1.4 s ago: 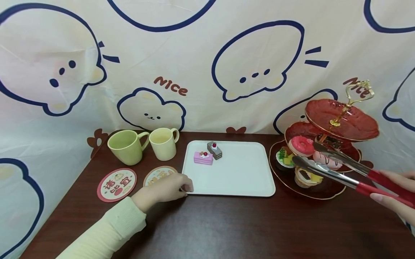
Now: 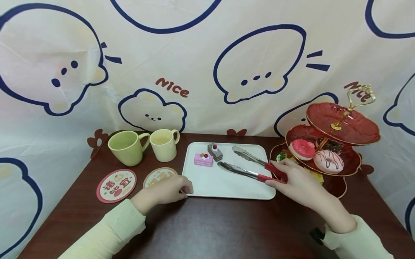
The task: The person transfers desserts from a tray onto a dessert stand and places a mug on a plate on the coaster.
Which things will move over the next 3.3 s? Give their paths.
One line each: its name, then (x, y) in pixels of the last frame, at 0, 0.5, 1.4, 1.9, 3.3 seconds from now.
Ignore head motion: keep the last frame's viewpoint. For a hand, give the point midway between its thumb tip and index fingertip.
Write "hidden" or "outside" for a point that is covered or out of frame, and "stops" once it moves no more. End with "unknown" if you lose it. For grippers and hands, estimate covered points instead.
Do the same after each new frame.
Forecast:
metal tongs with red handles: (261, 171) (245, 170) (228, 168) (224, 169) (232, 167)
right hand: (265, 173) (246, 172) (229, 169) (226, 171) (234, 169)

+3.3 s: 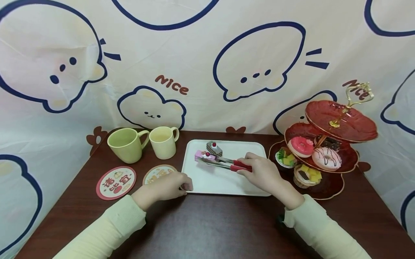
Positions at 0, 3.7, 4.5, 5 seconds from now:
metal tongs with red handles: (231, 165) hidden hidden (321, 141)
pink cake slice: (204, 156) hidden (326, 117) (326, 117)

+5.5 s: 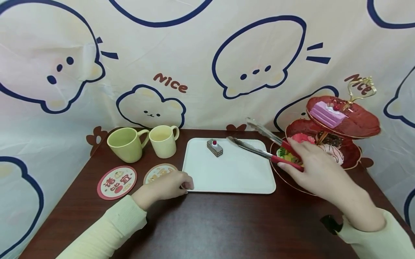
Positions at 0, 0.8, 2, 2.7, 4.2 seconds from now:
metal tongs with red handles: (276, 150) (238, 162) (234, 160) (237, 158) (271, 159)
chocolate cake slice: (215, 147) (215, 147) (215, 146) (215, 144) (238, 142)
right hand: (279, 152) (239, 164) (235, 165) (238, 163) (273, 162)

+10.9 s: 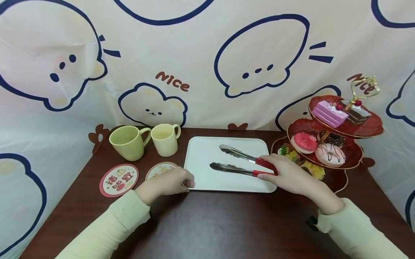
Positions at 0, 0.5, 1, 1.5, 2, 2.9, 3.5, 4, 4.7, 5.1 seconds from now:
metal tongs with red handles: (254, 166) (242, 168) stops
orange-rimmed round coaster: (161, 170) (161, 170) (161, 170) (161, 170) (161, 170) (161, 170) (162, 178) (163, 182) (163, 192) (166, 202)
left hand: (185, 190) (184, 190) (184, 190) (185, 190) (186, 189) (163, 170) (156, 166) (160, 171) (157, 183) (153, 195)
right hand: (255, 167) (242, 168) (240, 169) (240, 172) (240, 171) (233, 169) (189, 203) (177, 211) (179, 211) (186, 216)

